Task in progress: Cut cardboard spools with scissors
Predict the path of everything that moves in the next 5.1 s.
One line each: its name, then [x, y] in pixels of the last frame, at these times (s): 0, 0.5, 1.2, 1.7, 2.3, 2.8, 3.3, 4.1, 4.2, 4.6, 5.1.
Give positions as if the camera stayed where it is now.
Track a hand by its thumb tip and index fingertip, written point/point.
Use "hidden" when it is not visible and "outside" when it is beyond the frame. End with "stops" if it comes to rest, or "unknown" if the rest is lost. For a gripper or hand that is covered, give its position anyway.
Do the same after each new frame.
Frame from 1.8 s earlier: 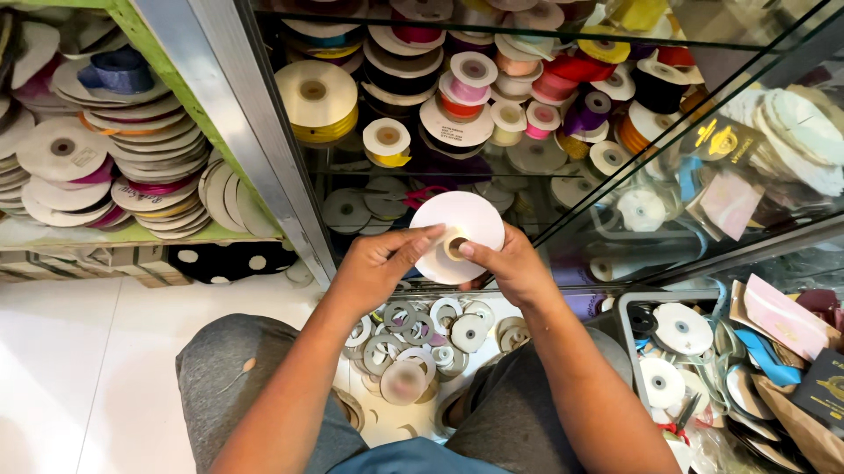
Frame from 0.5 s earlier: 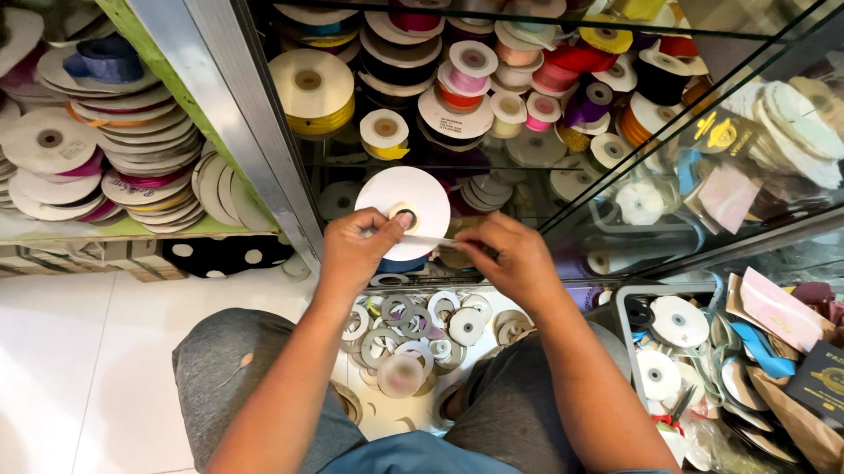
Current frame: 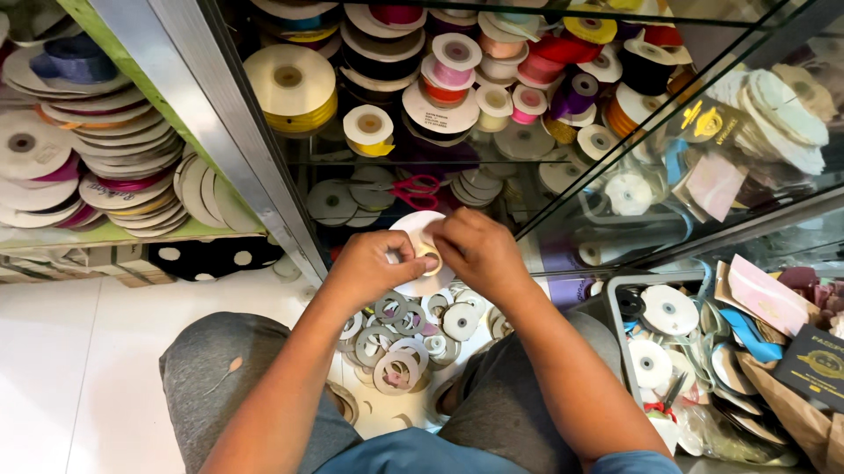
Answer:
white cardboard spool of cream ribbon: [423, 253] [421, 242] [370, 247] [365, 243] [363, 230] [351, 229] [369, 239] [387, 259] [400, 267] [405, 252] [418, 237]
pink-handled scissors: [410, 192] [410, 192] [410, 192] [423, 211] [389, 310] [384, 305] [397, 301] [425, 306] [428, 305] [442, 293] [447, 280]
left hand: [428, 265]/[411, 266] [433, 261]/[411, 237] [366, 250]/[353, 246] [354, 240]/[340, 240] [353, 229]/[341, 234] [337, 230]/[326, 238] [359, 237]/[346, 245] [381, 262]/[367, 255] [398, 274]/[384, 263] [395, 253]/[382, 239] [403, 239]/[396, 228]
right hand: [434, 240]/[432, 235] [436, 270]/[426, 242] [431, 190]/[429, 174] [438, 220]/[442, 201] [391, 321]/[382, 330] [383, 323]/[383, 331] [400, 312]/[394, 322] [434, 323]/[435, 330] [438, 318]/[433, 326] [443, 314]/[450, 319] [435, 303]/[439, 304]

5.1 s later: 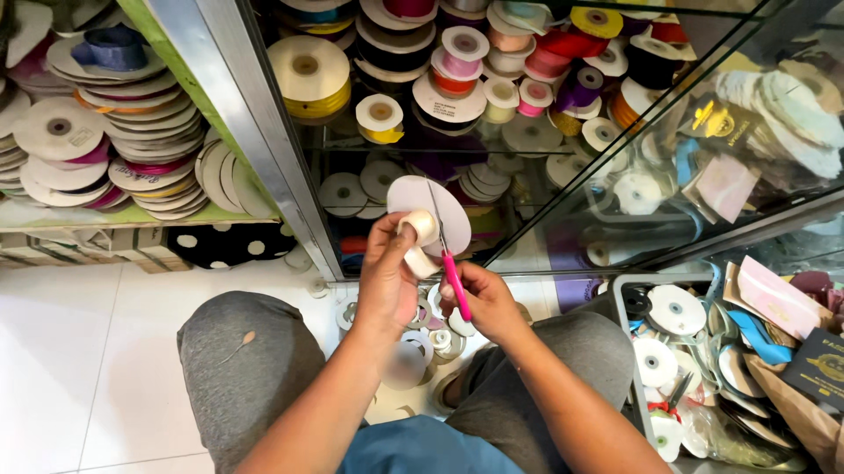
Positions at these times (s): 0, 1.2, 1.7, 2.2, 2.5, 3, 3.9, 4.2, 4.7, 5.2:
white cardboard spool of cream ribbon: [423, 224] [413, 238] [419, 218] [422, 216] [415, 217] [411, 225] [406, 227] [406, 232] [425, 228] [425, 220]
left hand: [409, 225]/[403, 215] [403, 240]/[398, 232] [416, 228]/[370, 199] [419, 224]/[412, 210] [404, 242]/[410, 207] [394, 242]/[404, 208] [405, 235]/[403, 202] [399, 238]/[403, 213] [384, 211]/[385, 205] [384, 233]/[403, 216]
right hand: [438, 290]/[443, 291] [445, 297]/[449, 301] [436, 282]/[439, 280] [439, 280]/[442, 283] [442, 285]/[449, 288] [447, 291]/[454, 291] [436, 293]/[444, 292] [437, 294]/[443, 292] [453, 289]/[446, 296] [453, 280]/[442, 293]

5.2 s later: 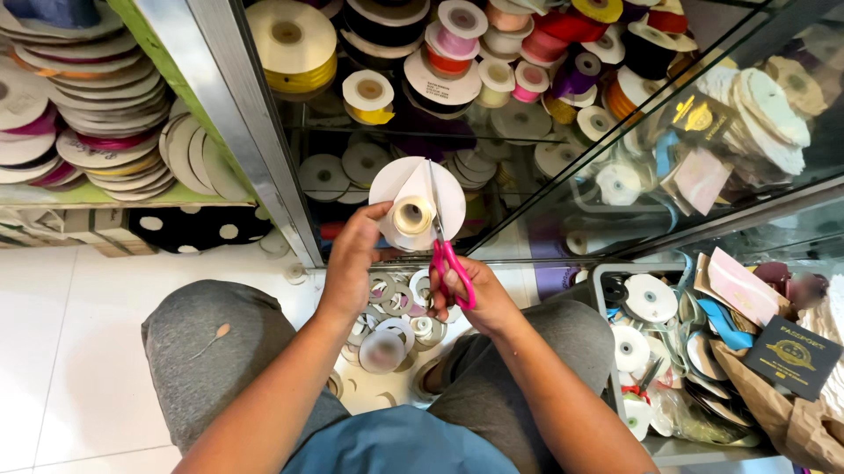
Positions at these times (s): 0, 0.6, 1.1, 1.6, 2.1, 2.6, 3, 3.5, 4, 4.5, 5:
white cardboard spool of cream ribbon: [415, 209] [399, 231] [392, 241] [394, 234] [386, 242] [383, 235] [348, 233] [387, 233] [383, 211] [384, 192] [340, 170]
pink-handled scissors: [443, 249] [448, 270] [438, 278] [434, 268] [432, 275] [438, 274] [477, 264] [374, 169] stops
left hand: [372, 222]/[392, 204] [400, 250]/[387, 237] [390, 255]/[376, 243] [392, 249]/[379, 240] [384, 263]/[372, 245] [380, 251]/[369, 230] [344, 254]/[334, 235] [389, 251]/[380, 230] [384, 215]/[374, 204] [374, 191]/[372, 192] [330, 172]/[333, 182]
right hand: [443, 272]/[430, 285] [440, 295]/[445, 287] [448, 303]/[437, 310] [442, 297]/[431, 301] [437, 297]/[435, 301] [439, 299]/[449, 303] [498, 291]/[486, 272] [381, 176]/[387, 164] [388, 229]/[380, 190] [392, 241]/[405, 189] [428, 224]/[432, 221]

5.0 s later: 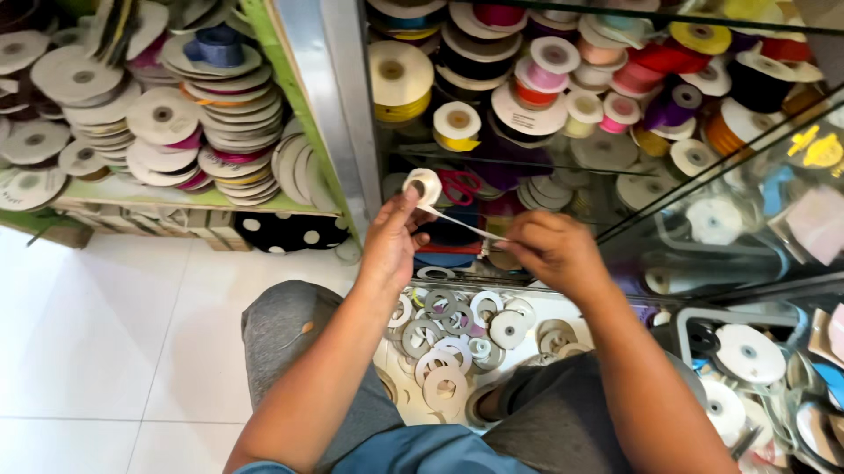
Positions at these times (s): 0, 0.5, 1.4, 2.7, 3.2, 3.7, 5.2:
white cardboard spool of cream ribbon: [422, 188] [462, 223] [474, 233] [505, 225] [502, 218] [502, 204] [506, 207]
left hand: [412, 189]/[414, 198] [457, 233]/[448, 226] [470, 239]/[460, 231] [500, 227]/[501, 204] [494, 236]/[494, 204] [503, 225]/[495, 189] [494, 214]/[495, 190]
right hand: [501, 244]/[505, 241] [553, 210]/[557, 201] [467, 258]/[473, 219] [507, 236]/[517, 223] [516, 221]/[517, 209] [507, 218]/[520, 208] [514, 214]/[518, 185]

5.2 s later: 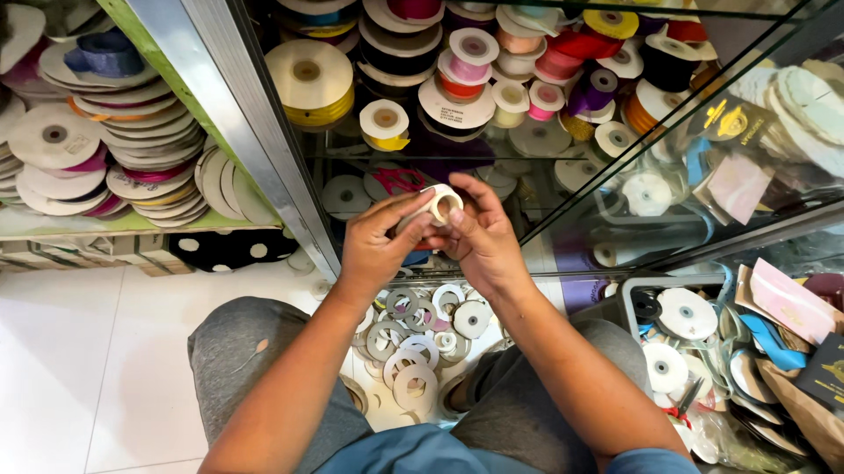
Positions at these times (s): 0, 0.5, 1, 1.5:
left hand: [431, 215]/[428, 191] [410, 210]/[414, 202] [429, 228]/[432, 202] [429, 224]/[416, 197]
right hand: [452, 212]/[454, 182] [441, 211]/[445, 182] [443, 204]/[459, 179] [435, 213]/[440, 185]

